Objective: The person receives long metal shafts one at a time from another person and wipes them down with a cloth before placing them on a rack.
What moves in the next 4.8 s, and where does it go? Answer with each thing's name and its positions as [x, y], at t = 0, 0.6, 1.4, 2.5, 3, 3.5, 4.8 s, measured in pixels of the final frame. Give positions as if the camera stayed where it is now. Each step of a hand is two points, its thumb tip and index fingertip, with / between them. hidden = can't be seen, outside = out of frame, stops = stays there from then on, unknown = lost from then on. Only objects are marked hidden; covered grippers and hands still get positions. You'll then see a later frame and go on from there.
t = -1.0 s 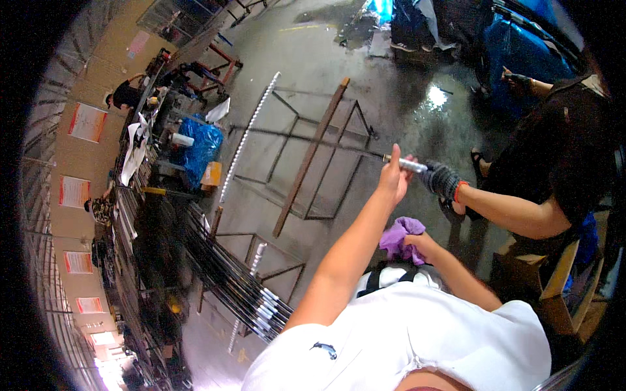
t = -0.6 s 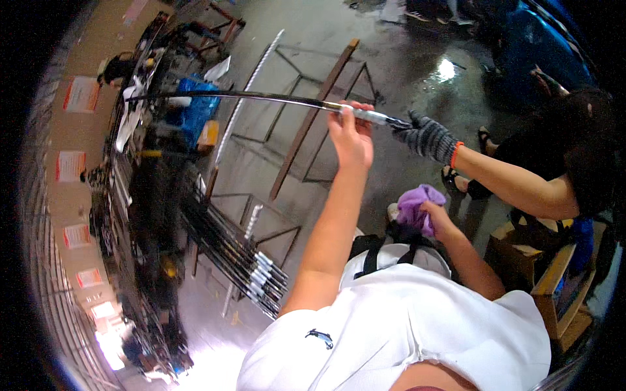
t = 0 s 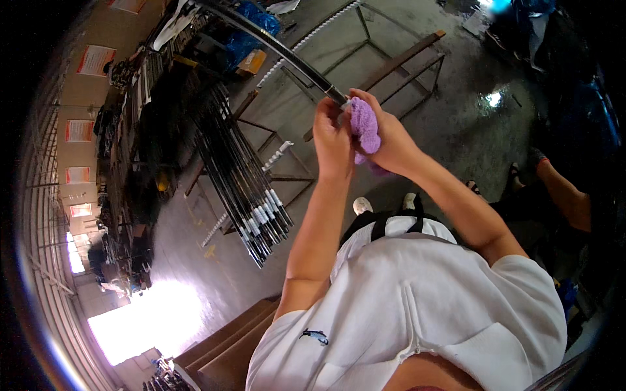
purple cloth: [364, 127] [362, 183] [377, 24] outside hidden hidden [346, 20]
long black metal shaft: [262, 36] [227, 47] [370, 73] [376, 120] [380, 123] [339, 124] [248, 196]
left hand: [349, 105]/[347, 100] [308, 109]/[313, 117] [296, 263]/[289, 268] [295, 304]/[293, 307] [289, 290]/[288, 291] [287, 292]/[288, 298] [289, 282]/[286, 287]
right hand: [354, 141]/[356, 100] [350, 189]/[344, 170] outside outside unknown

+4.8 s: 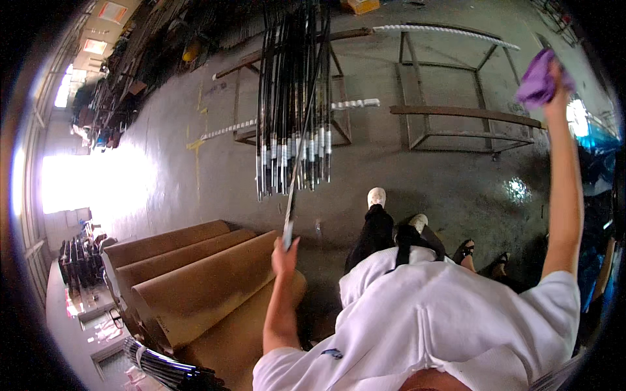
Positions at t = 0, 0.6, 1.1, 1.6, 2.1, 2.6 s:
purple cloth: [538, 80] [475, 242] [465, 263] [480, 279] [501, 286] [531, 195]
long black metal shaft: [306, 122] [334, 82] hidden hidden hidden hidden
long black metal shaft: hidden hidden hidden [578, 162] [550, 128] [546, 59]
left hand: [296, 239]/[286, 240] [337, 149]/[330, 146] [467, 199]/[466, 192] [548, 226]/[537, 224] [564, 173]/[563, 177] [558, 158]/[555, 164]
right hand: [559, 69]/[550, 65] [482, 226]/[480, 226] [472, 267]/[471, 263] [485, 282]/[485, 279] [499, 287]/[504, 281] [527, 201]/[541, 178]

